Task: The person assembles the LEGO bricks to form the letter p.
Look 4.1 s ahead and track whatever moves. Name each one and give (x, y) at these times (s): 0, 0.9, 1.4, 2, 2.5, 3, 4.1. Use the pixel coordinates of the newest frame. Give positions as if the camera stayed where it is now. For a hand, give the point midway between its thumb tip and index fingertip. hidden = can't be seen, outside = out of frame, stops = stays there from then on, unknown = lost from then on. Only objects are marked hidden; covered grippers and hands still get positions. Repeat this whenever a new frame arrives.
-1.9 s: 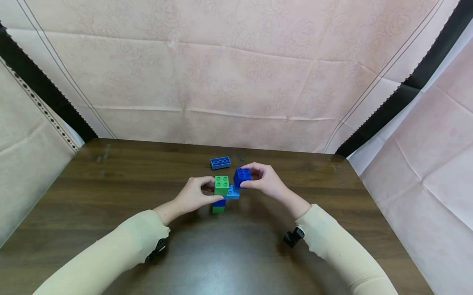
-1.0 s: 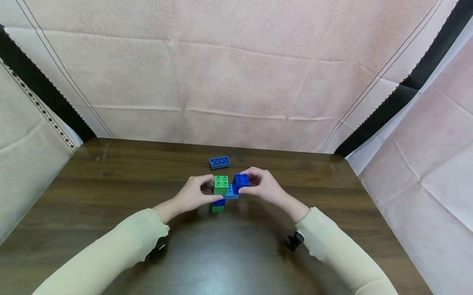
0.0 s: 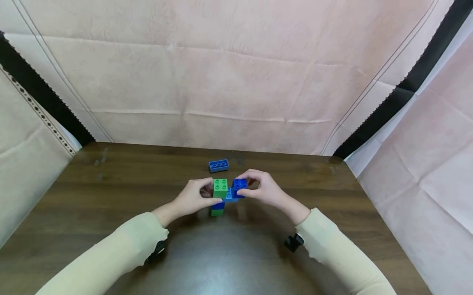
light blue long LEGO brick: (219, 166) (219, 166) (219, 166) (220, 165) (218, 165) (224, 167) (260, 163)
right hand: (235, 186) (239, 162) (226, 161) (220, 164) (220, 167) (226, 167) (257, 158)

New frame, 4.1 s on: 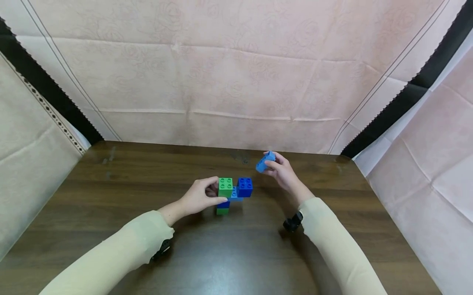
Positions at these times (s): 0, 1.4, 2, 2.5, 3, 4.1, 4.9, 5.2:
light blue long LEGO brick: (265, 162) (260, 158) (243, 167) (239, 175) stops
right hand: (262, 157) (260, 157) (241, 166) (234, 174) (234, 177) stops

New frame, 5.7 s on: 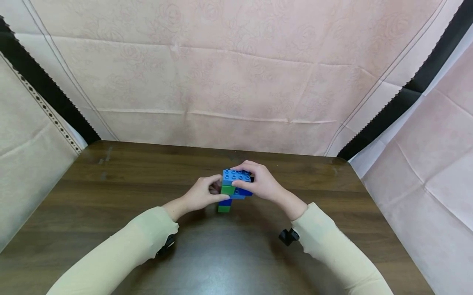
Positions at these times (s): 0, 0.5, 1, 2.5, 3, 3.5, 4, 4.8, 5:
dark blue square LEGO brick: (245, 193) (246, 193) (247, 191) (246, 193) (247, 189) (253, 181) (256, 171) (253, 182) (252, 184)
light blue long LEGO brick: (236, 178) (236, 178) (237, 178) (237, 178) (237, 178) (243, 167) (245, 160) (242, 170) (241, 173)
green and blue LEGO stack: (227, 195) (227, 195) (228, 195) (228, 195) (228, 196) (235, 192) (239, 187) (237, 194) (236, 196)
left hand: (226, 192) (228, 192) (227, 191) (228, 192) (222, 203) (229, 202) (232, 203) (230, 214) (229, 215)
right hand: (229, 177) (230, 179) (242, 178) (229, 178) (243, 177) (250, 167) (253, 160) (249, 174) (249, 176)

